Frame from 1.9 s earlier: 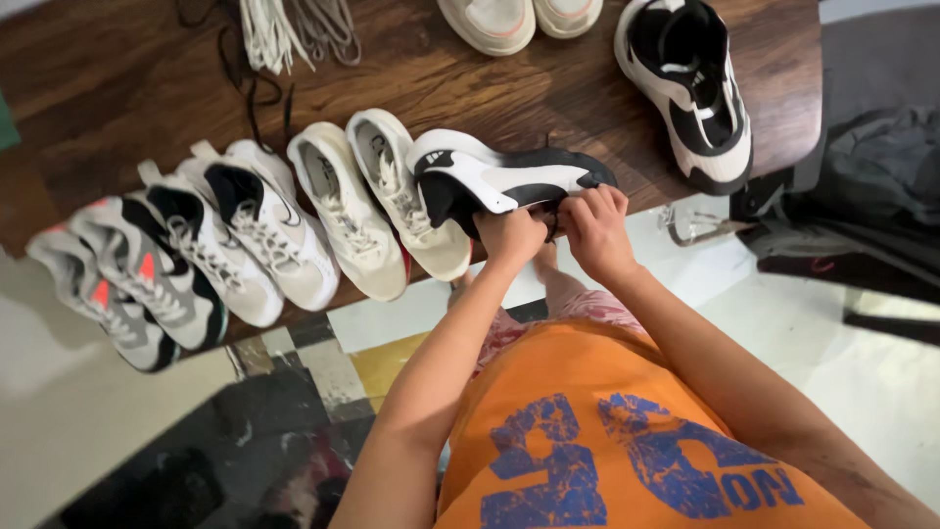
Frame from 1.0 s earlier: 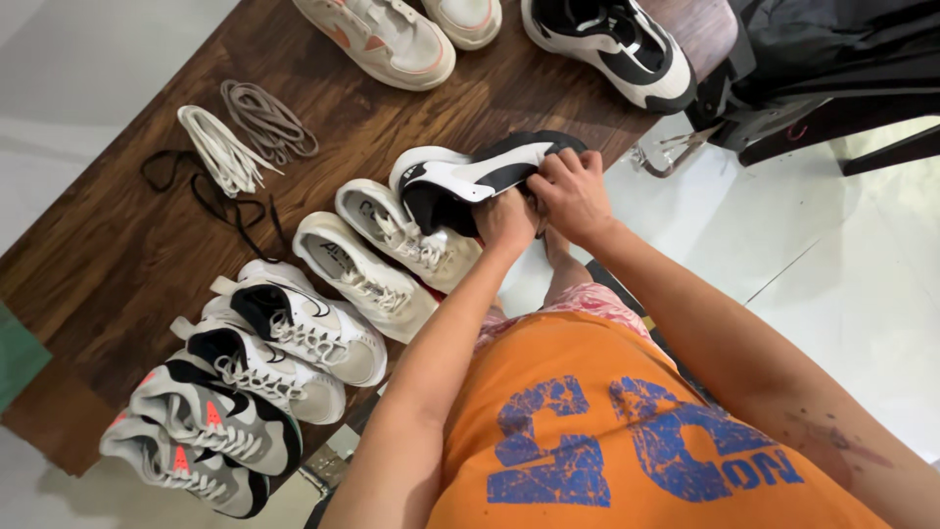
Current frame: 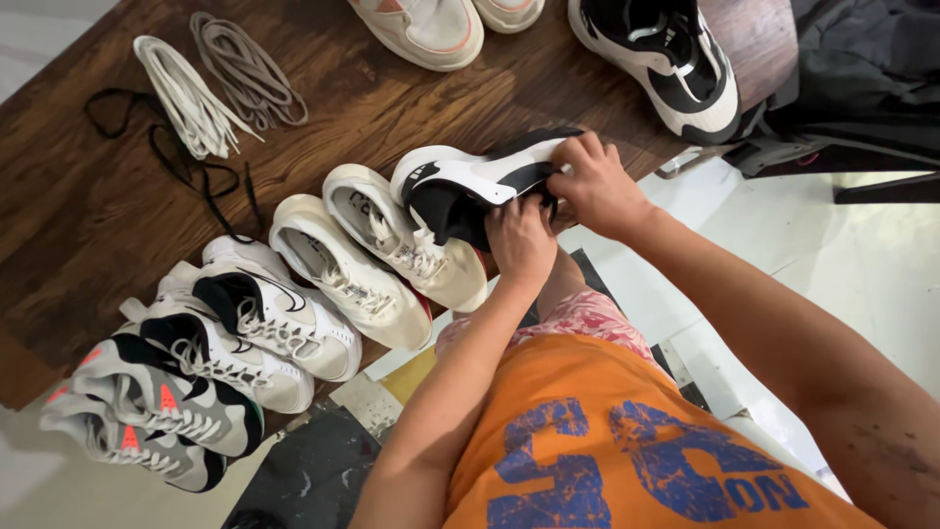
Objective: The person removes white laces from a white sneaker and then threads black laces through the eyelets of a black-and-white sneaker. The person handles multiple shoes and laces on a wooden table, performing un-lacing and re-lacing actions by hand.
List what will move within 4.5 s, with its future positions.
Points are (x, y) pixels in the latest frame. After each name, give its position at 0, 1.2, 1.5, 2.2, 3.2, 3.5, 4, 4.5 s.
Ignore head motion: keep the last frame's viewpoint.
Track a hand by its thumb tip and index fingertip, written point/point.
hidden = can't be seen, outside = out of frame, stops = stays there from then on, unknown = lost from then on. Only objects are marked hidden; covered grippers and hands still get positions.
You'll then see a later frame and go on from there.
black-and-white sneaker: (488, 184) (501, 170) (503, 174) (518, 139) (517, 138) (518, 134) (530, 132) (539, 133)
left hand: (546, 209)/(541, 201) (548, 217)/(551, 185) (550, 225)/(547, 203) (532, 187)/(532, 194) (513, 200)/(514, 204) (512, 199)/(514, 205) (524, 203)/(524, 205) (523, 206)/(522, 211)
right hand: (565, 202)/(560, 193) (570, 207)/(570, 205) (570, 214)/(572, 215) (573, 209)/(574, 206) (566, 218)/(568, 212) (562, 207)/(565, 200) (563, 219)/(559, 208) (557, 221)/(563, 220)

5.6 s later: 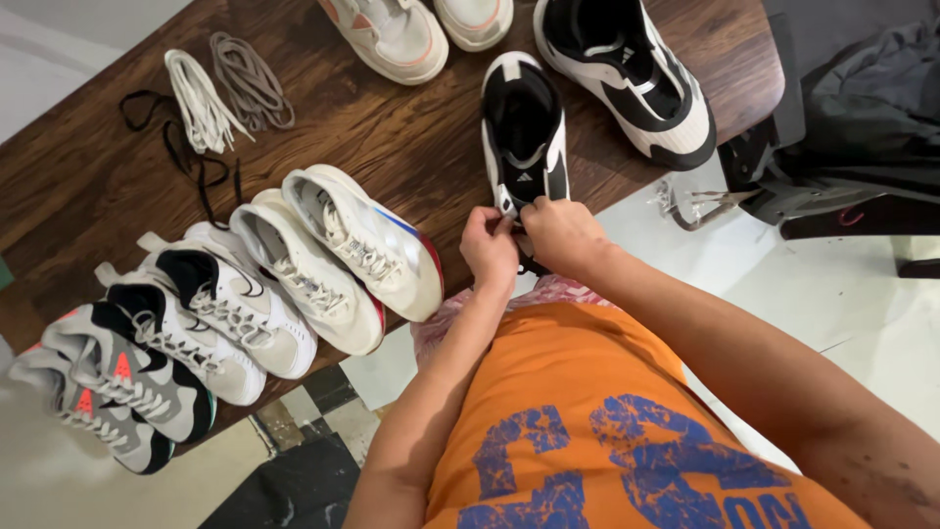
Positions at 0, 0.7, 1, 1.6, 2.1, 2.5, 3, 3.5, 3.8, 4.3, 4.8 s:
black-and-white sneaker: (526, 151) (533, 168) (539, 172) (544, 174) (543, 174) (540, 171) (539, 165) (539, 171) stops
black shoelace: (521, 240) (528, 255) (527, 258) (525, 256) (528, 257) (520, 253) (525, 248) (521, 256) (525, 257) (523, 259) (515, 253)
left hand: (507, 216)/(502, 219) (504, 223)/(505, 222) (506, 226)/(508, 224) (508, 230)/(505, 228) (514, 231)/(508, 236) (502, 227)/(504, 237) (509, 229)/(508, 239) (505, 230)/(502, 238) (504, 234)/(506, 244) (502, 237)/(508, 246) (504, 235)/(501, 241)
right hand: (525, 239)/(537, 228) (539, 241)/(531, 237) (536, 244)/(532, 237) (534, 251)/(535, 243) (543, 266)/(545, 259) (543, 268)/(541, 257) (537, 241)/(538, 237) (537, 240)/(534, 244) (536, 242)/(534, 241) (533, 250)/(533, 244) (528, 245)/(533, 239)

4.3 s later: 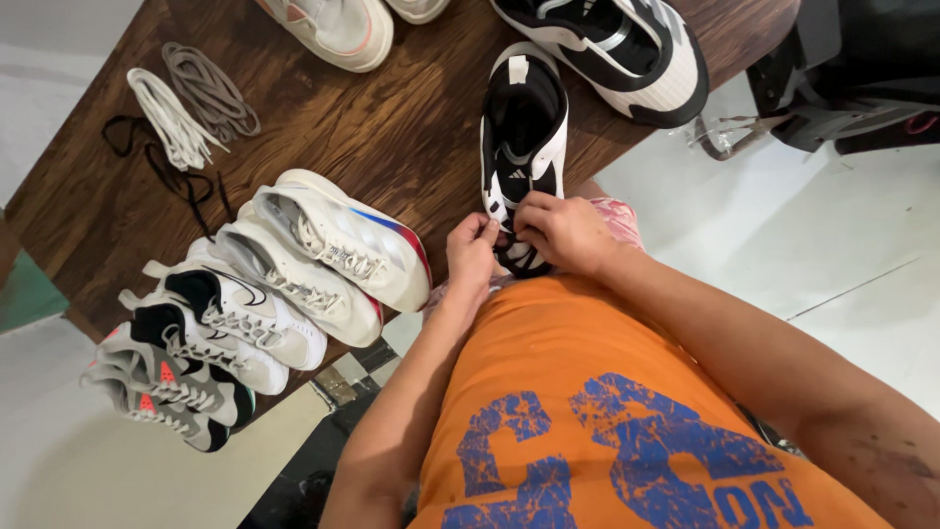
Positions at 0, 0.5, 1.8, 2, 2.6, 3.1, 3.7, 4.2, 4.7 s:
black-and-white sneaker: (523, 151) (520, 151) (506, 153) (505, 158) (490, 162) (494, 158) (493, 150) (476, 157) (502, 156)

